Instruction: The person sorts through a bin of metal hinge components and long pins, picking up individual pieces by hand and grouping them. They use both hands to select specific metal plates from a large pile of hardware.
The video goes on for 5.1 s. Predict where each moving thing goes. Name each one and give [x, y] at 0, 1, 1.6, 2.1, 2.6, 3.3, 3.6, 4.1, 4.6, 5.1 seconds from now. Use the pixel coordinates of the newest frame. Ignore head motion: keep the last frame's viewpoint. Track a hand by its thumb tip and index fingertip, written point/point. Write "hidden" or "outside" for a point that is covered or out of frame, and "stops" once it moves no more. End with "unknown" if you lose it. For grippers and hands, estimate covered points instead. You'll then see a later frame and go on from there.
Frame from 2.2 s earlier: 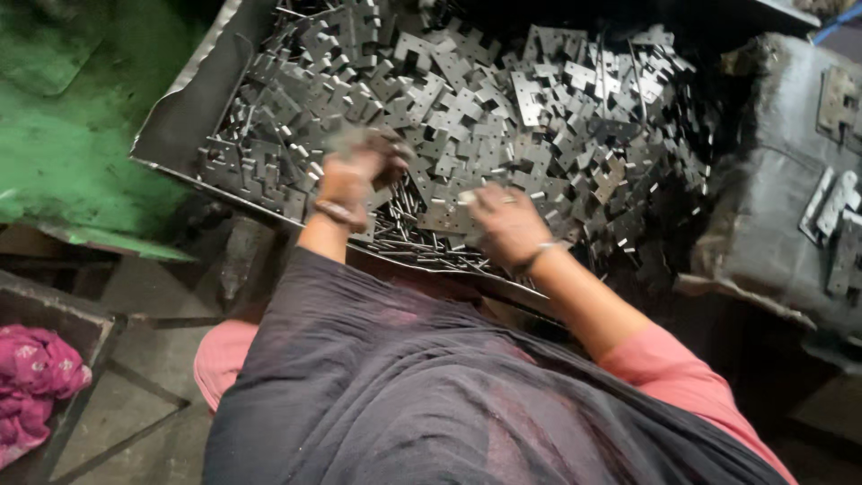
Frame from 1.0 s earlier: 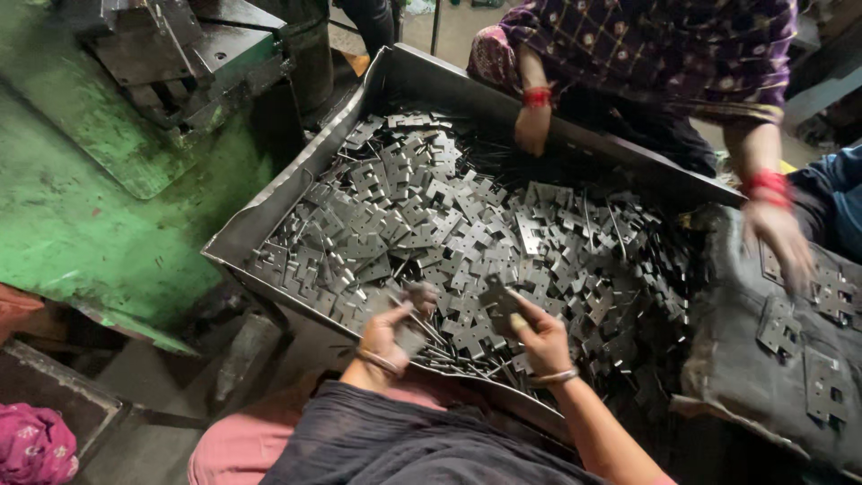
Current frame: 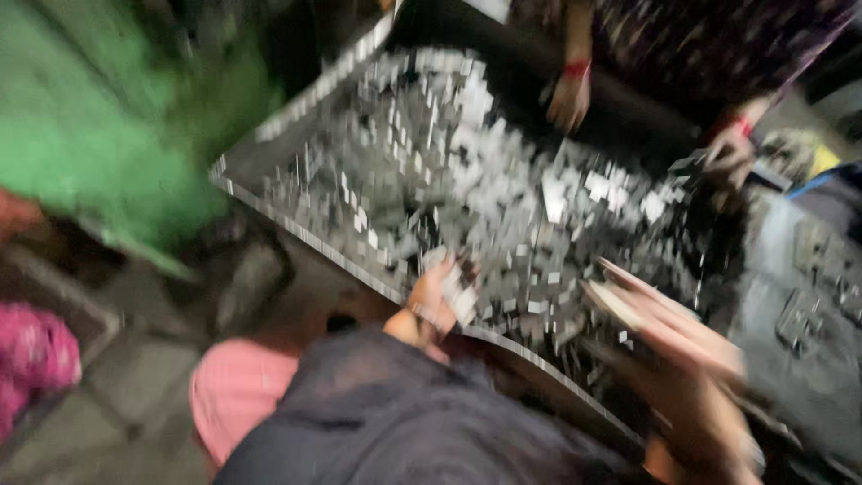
notched steel hinge plate: [454, 287] [560, 295] [855, 426] hidden hidden hidden hidden hidden hidden hidden
notched steel hinge plate: hidden [418, 231] hidden hidden [386, 255] [467, 304] [486, 302] outside hidden hidden
long steel pin: hidden hidden hidden [342, 203] [387, 233] [470, 296] hidden hidden hidden hidden
left hand: [450, 255]/[463, 254] [423, 232]/[418, 222] [421, 282]/[417, 271] [395, 263]/[387, 251] [394, 230]/[401, 228] [446, 271]/[486, 281] [478, 267]/[496, 283] [377, 289]/[391, 259] [376, 266]/[377, 267] [433, 276]/[441, 276]
right hand: [582, 335]/[592, 274] [582, 316]/[574, 291] outside [648, 273]/[654, 246] [504, 305]/[491, 273] [509, 349]/[492, 329] [492, 324]/[487, 284] outside [654, 281]/[648, 273] [501, 291]/[507, 278]

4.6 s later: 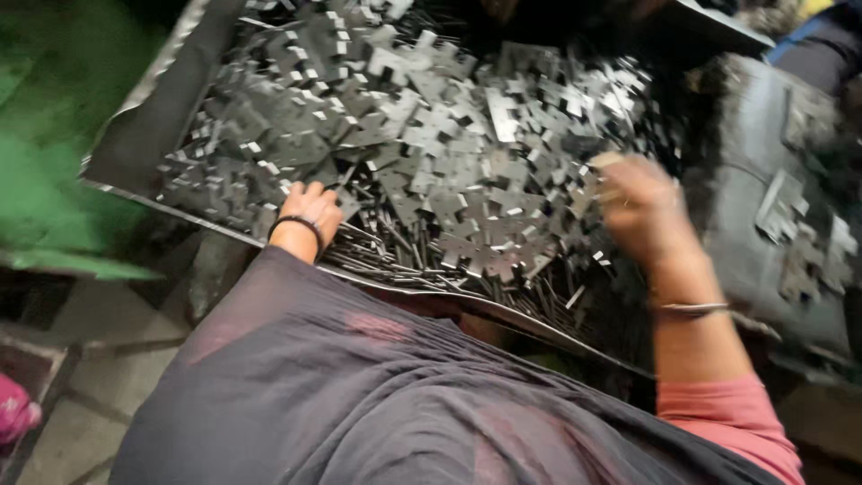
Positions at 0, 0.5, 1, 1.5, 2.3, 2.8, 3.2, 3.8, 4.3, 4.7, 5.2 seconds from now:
notched steel hinge plate: hidden hidden hidden [342, 172] [378, 215] [452, 206] [848, 257] hidden hidden hidden hidden
long steel pin: hidden [403, 229] [368, 173] [369, 159] [402, 223] hidden hidden hidden hidden hidden hidden
notched steel hinge plate: hidden hidden [458, 243] [511, 178] [498, 221] [456, 209] [848, 257] hidden hidden hidden hidden
notched steel hinge plate: hidden hidden hidden hidden hidden hidden hidden [340, 187] [393, 207] [420, 218] [431, 249]
notched steel hinge plate: hidden hidden hidden hidden hidden hidden hidden hidden hidden [537, 206] [448, 210]
left hand: [327, 219]/[329, 219] [380, 222]/[388, 221] [345, 174]/[341, 169] [358, 175]/[359, 139] [402, 224]/[403, 213] [437, 212]/[457, 211] [386, 202]/[388, 176] [301, 163]/[313, 163] [390, 226]/[396, 217] [402, 236]/[409, 226] [419, 219]/[432, 210]
right hand: [615, 190]/[609, 181] [461, 224]/[466, 209] [458, 254]/[455, 234] [537, 167]/[503, 159] [513, 220]/[508, 197] [471, 241]/[470, 196] [822, 242]/[845, 224] [504, 188]/[502, 174] [474, 220]/[464, 205] [539, 230]/[523, 212] [458, 220]/[450, 206]

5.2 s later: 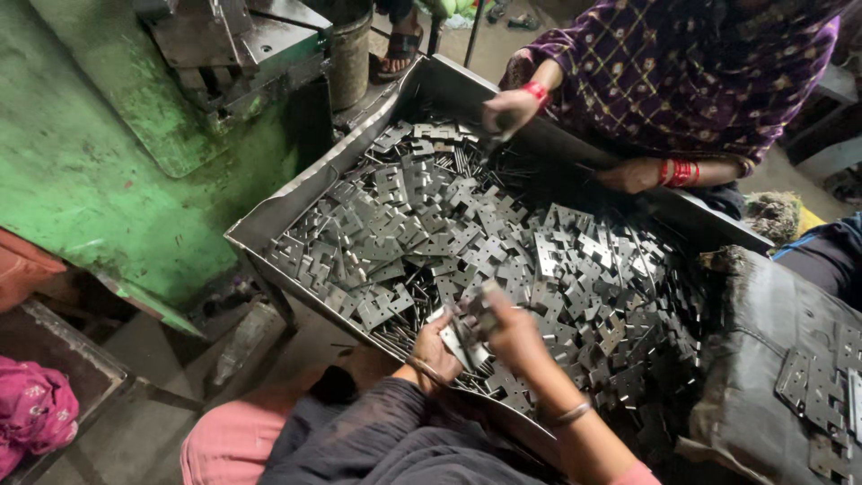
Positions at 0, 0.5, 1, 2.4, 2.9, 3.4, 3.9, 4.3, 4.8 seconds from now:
notched steel hinge plate: [458, 339] [544, 345] [559, 357] [756, 361] hidden hidden hidden hidden hidden
notched steel hinge plate: [475, 310] [538, 336] [554, 346] [756, 361] hidden hidden hidden hidden hidden
notched steel hinge plate: hidden hidden hidden [395, 269] [438, 336] [390, 275] [454, 327] [452, 306] [639, 330]
long steel pin: hidden hidden hidden hidden hidden [424, 277] [466, 339] hidden hidden
notched steel hinge plate: hidden hidden hidden hidden [510, 302] [594, 316] [521, 314] [497, 303] [639, 330]
left hand: [452, 312]/[464, 306] [424, 295]/[408, 248] [394, 269]/[393, 250] [408, 269]/[413, 251] [431, 338]/[430, 337] [396, 253]/[403, 258] [478, 319]/[490, 323] [455, 305]/[472, 295] [421, 313]/[425, 269]
right hand: [484, 319]/[478, 307] [561, 350]/[548, 325] [576, 361]/[565, 340] [748, 354]/[750, 349] [507, 317]/[512, 304] [614, 313]/[594, 301] [519, 295]/[509, 290] [491, 315]/[499, 285] [659, 335]/[650, 315]

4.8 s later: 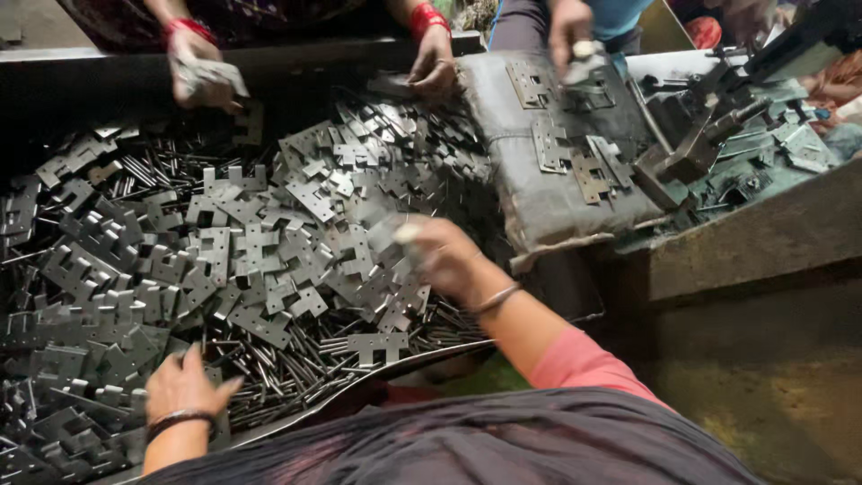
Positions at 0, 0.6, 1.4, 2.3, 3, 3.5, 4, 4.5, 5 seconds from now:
notched steel hinge plate: [387, 236] [464, 140] hidden hidden hidden hidden hidden hidden hidden
notched steel hinge plate: [387, 236] [464, 140] hidden hidden hidden hidden hidden hidden hidden
notched steel hinge plate: hidden hidden [101, 406] [186, 358] [192, 400] [246, 370] [359, 221] [504, 139] hidden
notched steel hinge plate: hidden hidden hidden [341, 267] [334, 281] [253, 367] [359, 221] [504, 139] hidden
left hand: [235, 383]/[190, 347] [240, 375]/[230, 369] [115, 403]/[68, 363] [205, 363]/[186, 367] [169, 369]/[177, 351] [195, 365]/[253, 330] [233, 345]/[192, 325] [237, 335]/[196, 325] [220, 335]/[185, 329]
right hand: [402, 227]/[384, 214] [466, 143]/[456, 123] [334, 241]/[310, 251] [356, 261]/[338, 250] [334, 288]/[313, 261] [270, 405]/[235, 376] [378, 230]/[362, 219] [510, 162]/[510, 147] [379, 267]/[362, 248]

